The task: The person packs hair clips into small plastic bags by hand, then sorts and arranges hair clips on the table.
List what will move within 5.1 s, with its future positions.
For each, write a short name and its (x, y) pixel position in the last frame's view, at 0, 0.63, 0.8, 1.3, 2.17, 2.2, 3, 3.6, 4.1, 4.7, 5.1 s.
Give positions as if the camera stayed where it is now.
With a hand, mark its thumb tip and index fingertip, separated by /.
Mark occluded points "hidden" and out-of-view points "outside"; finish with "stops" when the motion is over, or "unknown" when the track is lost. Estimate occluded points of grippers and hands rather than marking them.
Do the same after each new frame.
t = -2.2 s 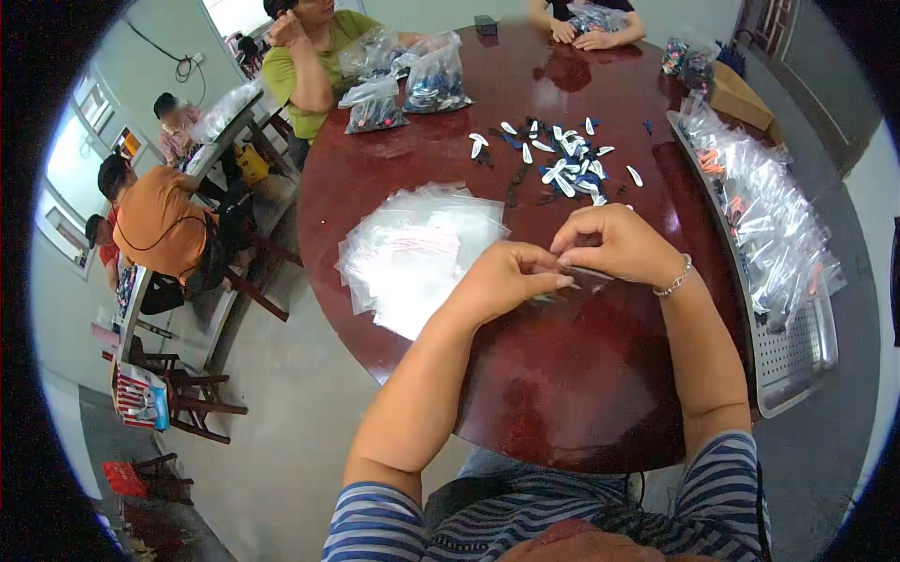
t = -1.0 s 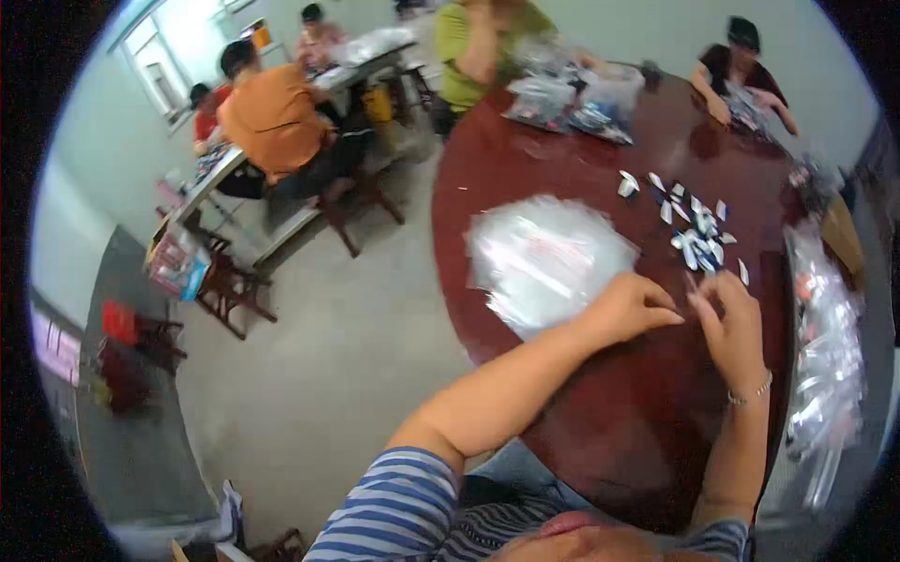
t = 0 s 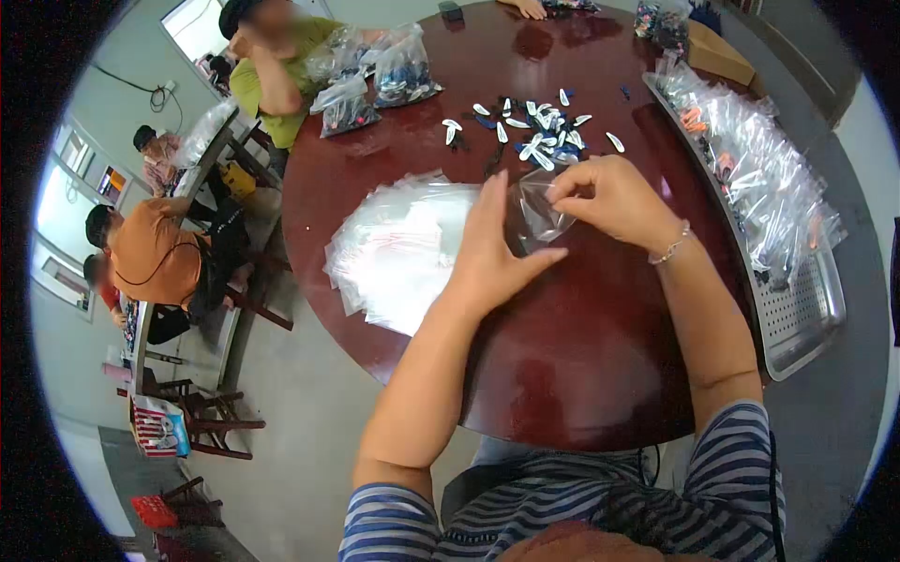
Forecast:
small clear plastic bag: (543, 208) (525, 237) (544, 236) (543, 222) (544, 229) (543, 228) (552, 227) (522, 205) (507, 196) stops
black hair clip: hidden hidden hidden hidden hidden hidden hidden (581, 115) (515, 184) hidden hidden
left hand: (552, 254)/(502, 173) (534, 252)/(528, 246) (540, 254)/(537, 246) (540, 256)/(541, 234) (552, 284)/(560, 245) (552, 282)/(558, 246) (555, 266)/(552, 243) (541, 240)/(535, 218) (538, 234)/(531, 208) (534, 231)/(528, 208) (530, 224)/(525, 210)
right hand: (560, 208)/(559, 203) (542, 236)/(547, 228) (549, 228)/(550, 222) (545, 265)/(534, 255) (547, 275)/(545, 276) (547, 275)/(544, 275) (572, 128)/(567, 112) (574, 127)/(574, 111) (524, 197)/(514, 173) (557, 147)/(551, 144) (605, 163)/(602, 152)

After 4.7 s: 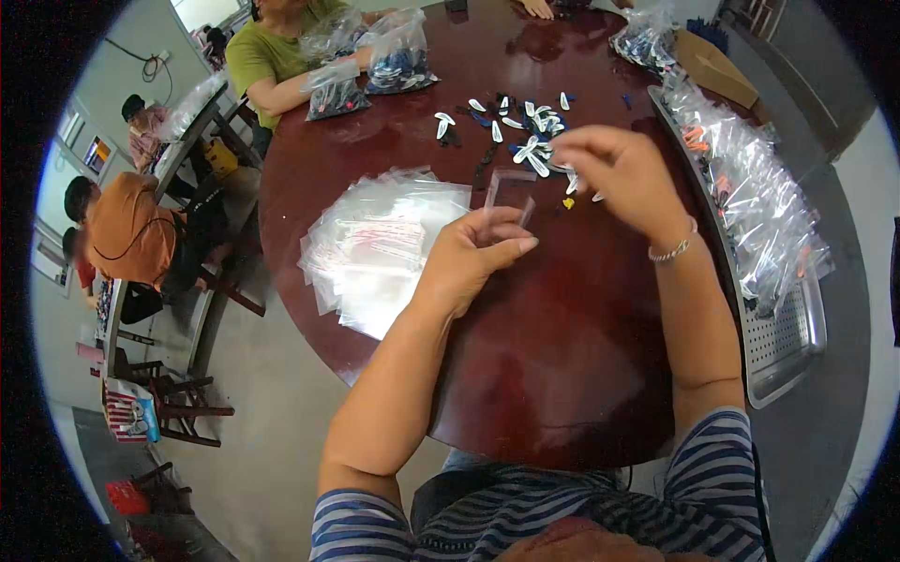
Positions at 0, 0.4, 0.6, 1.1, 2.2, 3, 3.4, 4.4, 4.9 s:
small clear plastic bag: (506, 205) (503, 205) (502, 204) (466, 205) (497, 203) (505, 208) (507, 213) (568, 161) (752, 229)
hair clip with yellow ornament: (568, 202) (568, 202) (568, 202) hidden hidden hidden hidden (570, 183) hidden
white snap hair clip: (598, 197) (598, 197) (598, 197) (598, 197) (598, 197) (599, 196) (578, 159) hidden hidden
left hand: (527, 244)/(521, 218) (523, 236)/(518, 219) (519, 233)/(515, 218) (473, 202)/(494, 202) (514, 226)/(518, 216) (519, 232)/(521, 224) (521, 235)/(522, 225) (527, 240)/(525, 224) (534, 249)/(536, 238)
right hand: (563, 158)/(556, 154) (602, 175)/(600, 163) (574, 186)/(571, 177) (558, 211)/(558, 205) (581, 151)/(576, 145) (609, 199)/(611, 194) (579, 171)/(581, 165) (601, 150)/(593, 162) (764, 197)/(759, 203)

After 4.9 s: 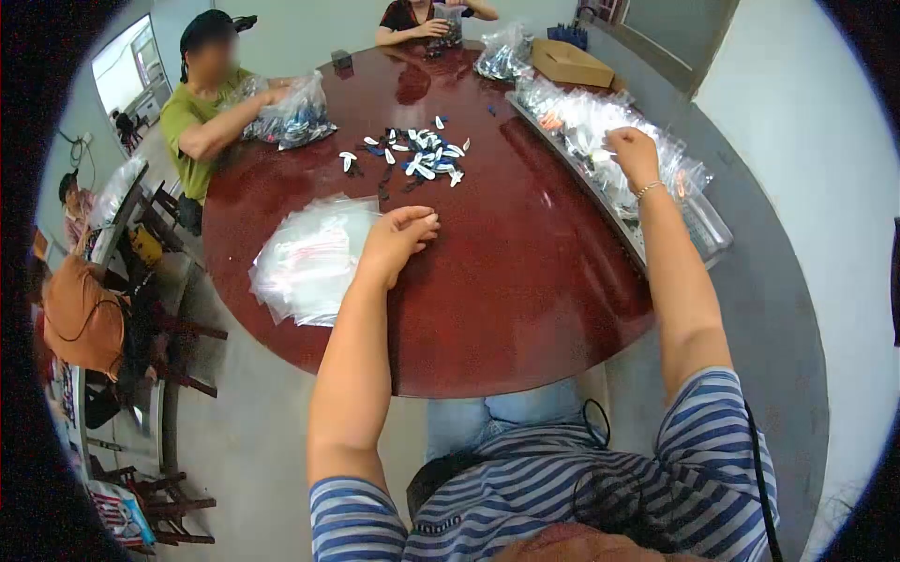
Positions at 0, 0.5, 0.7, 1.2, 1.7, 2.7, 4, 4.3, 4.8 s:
small clear plastic bag: (605, 162) (625, 188) hidden hidden hidden hidden hidden hidden hidden
small clear plastic bag: hidden hidden hidden (360, 224) (367, 229) (343, 205) (378, 202) (390, 190) (399, 190)
left hand: (431, 217)/(432, 215) (433, 222)/(432, 219) (439, 227)/(431, 221) (354, 200)/(351, 196) (348, 205)/(341, 201) (341, 192)/(351, 190) (396, 217)/(397, 219) (403, 218)/(407, 214) (411, 228)/(413, 217)
right hand: (605, 134)/(604, 141) (626, 174)/(642, 160) (595, 173)/(600, 159) (410, 235)/(406, 212) (365, 205)/(374, 208) (370, 208)/(370, 202) (391, 204)/(391, 205) (396, 206)/(395, 203) (410, 213)/(402, 209)

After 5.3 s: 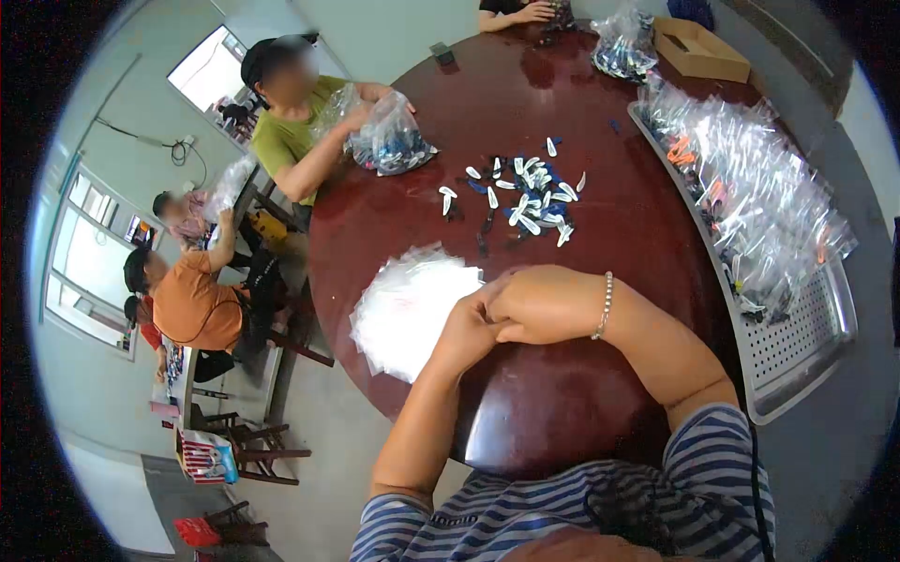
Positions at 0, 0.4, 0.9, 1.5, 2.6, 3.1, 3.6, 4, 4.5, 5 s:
small clear plastic bag: (498, 288) (506, 282) (532, 282) (538, 284) (493, 254) (491, 266) (513, 262) (516, 262) (518, 264) (501, 272)
left hand: (522, 322)/(519, 291) (545, 315)/(551, 295) (549, 322)/(554, 301) (545, 317)/(546, 304) (510, 279)/(512, 265) (523, 289)/(523, 272) (526, 289)/(528, 273) stops
right hand: (507, 338)/(496, 321) (516, 313)/(521, 308) (457, 227)/(450, 218) (509, 150)/(498, 141) (486, 179)/(481, 171) (491, 263)/(482, 255) (494, 198)/(491, 193) (492, 164)/(488, 158) (490, 163)/(498, 158) (497, 256)/(498, 253)

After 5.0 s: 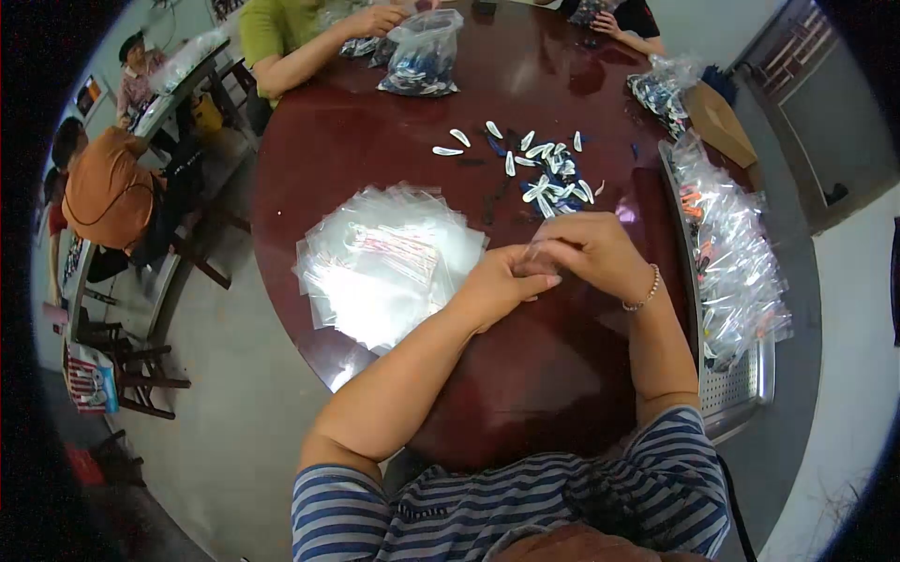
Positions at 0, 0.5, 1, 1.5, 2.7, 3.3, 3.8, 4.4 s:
small clear plastic bag: (536, 254) (545, 251) (549, 255) (540, 241) (609, 253) (730, 343) (735, 335) (727, 320)
black hair clip: hidden hidden hidden (548, 157) (588, 276) hidden hidden hidden
left hand: (552, 282)/(556, 266) (553, 282)/(552, 266) (556, 287)/(556, 269) (554, 274)/(557, 260) (560, 292)/(573, 273) (570, 315)/(575, 299) stops
right hand: (549, 238)/(550, 235) (528, 138)/(528, 130) (503, 137)/(512, 139) (549, 169)/(553, 161) (614, 263)/(615, 262) (737, 330)/(749, 333) (703, 362)/(717, 326) (740, 347)/(745, 317)

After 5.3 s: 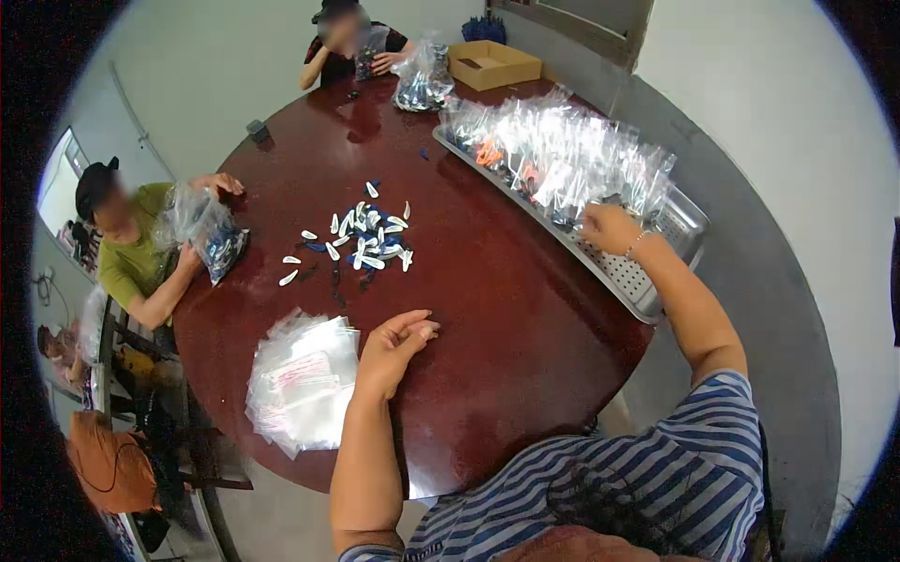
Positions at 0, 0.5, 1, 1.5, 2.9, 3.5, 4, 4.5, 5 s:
small clear plastic bag: hidden hidden hidden hidden (288, 323) (322, 310) (345, 313) (337, 307) (356, 313)
right hand: (585, 232)/(591, 228) (588, 228)/(593, 228) (492, 295)/(472, 271) (358, 371)/(347, 366) (317, 323)/(317, 314) (317, 309)/(282, 292) (346, 315)/(344, 311) (329, 305)/(345, 304) (368, 298)/(362, 296)

